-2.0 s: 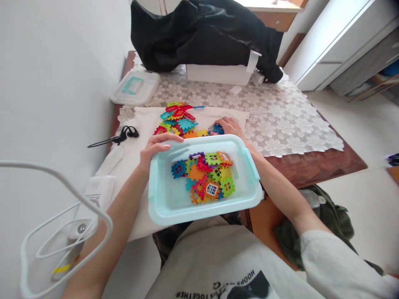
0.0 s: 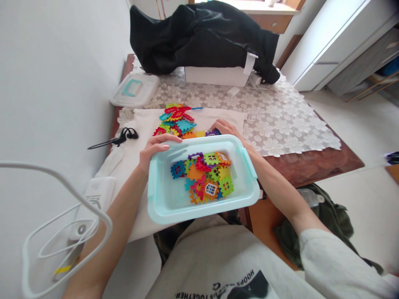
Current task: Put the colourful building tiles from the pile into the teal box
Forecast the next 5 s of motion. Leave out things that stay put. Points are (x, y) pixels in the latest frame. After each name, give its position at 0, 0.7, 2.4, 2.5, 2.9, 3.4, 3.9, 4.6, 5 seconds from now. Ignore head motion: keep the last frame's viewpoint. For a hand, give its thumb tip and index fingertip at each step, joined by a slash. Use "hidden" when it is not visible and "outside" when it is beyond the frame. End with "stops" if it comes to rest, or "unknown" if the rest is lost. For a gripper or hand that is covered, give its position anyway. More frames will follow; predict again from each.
bunch of purple and blue window tiles: (213, 133) (222, 126) (236, 134) (232, 137) (218, 152) (210, 158) stops
orange and grey window tiles: hidden hidden (213, 131) (213, 131) (213, 131) (213, 131) (213, 133) (214, 133) (225, 128)
right hand: (210, 137)/(210, 135) (218, 123)/(222, 122) (234, 121)/(230, 119) (229, 123)/(224, 124) (229, 126)/(216, 126) (278, 117)/(229, 128) (210, 136)/(205, 125) (210, 138)/(210, 138) (212, 124)/(220, 132)

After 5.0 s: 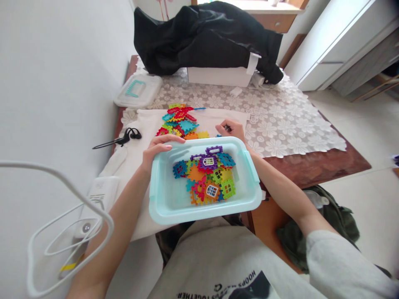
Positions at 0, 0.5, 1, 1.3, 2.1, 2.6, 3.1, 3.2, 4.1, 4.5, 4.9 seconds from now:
orange and grey window tiles: (228, 129) (256, 121) (213, 192) stops
bunch of blue, orange and green tiles: hidden (218, 136) (218, 136) (219, 136) (222, 136) (234, 130) (239, 116) (236, 123) (222, 158) stops
small blue window tile: hidden hidden hidden hidden hidden (225, 131) (218, 120) (218, 120) (220, 134) (223, 134) (223, 131)
right hand: (215, 124)/(222, 133) (289, 92)/(257, 113) (248, 114)/(223, 124) (224, 143)/(218, 137) (230, 148)/(226, 147) (227, 136)/(228, 134) (238, 119)/(236, 114) (237, 127)/(232, 122) (215, 139)/(209, 134) (222, 141)/(215, 134) (220, 138)/(214, 129)

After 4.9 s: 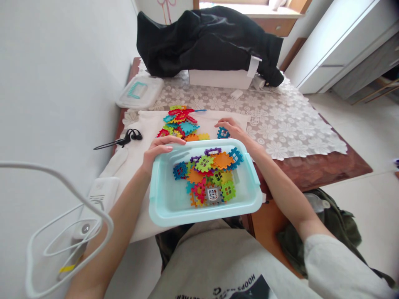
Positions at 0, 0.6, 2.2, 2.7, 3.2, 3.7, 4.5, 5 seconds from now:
small blue window tile: (223, 133) hidden (211, 138) hidden hidden hidden hidden hidden
bunch of yellow, blue and green tiles: (204, 136) (204, 136) (206, 138) (207, 138) (208, 138) (209, 138) (241, 126) (243, 135)
grey frame tile: hidden hidden hidden hidden hidden hidden (225, 120) (203, 123)
right hand: (220, 139)/(214, 131) (221, 146)/(211, 142) (211, 146)/(202, 140) unknown

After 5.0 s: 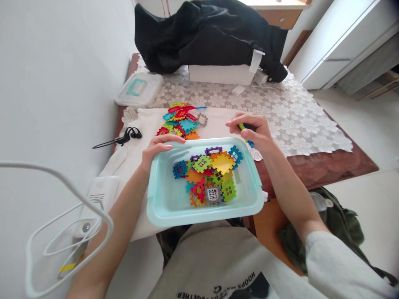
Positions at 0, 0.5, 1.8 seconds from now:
bunch of yellow, blue and green tiles: (245, 133) (217, 178) (217, 178)
right hand: (242, 134)/(227, 129) (253, 106)/(216, 113) (199, 113)/(197, 111)

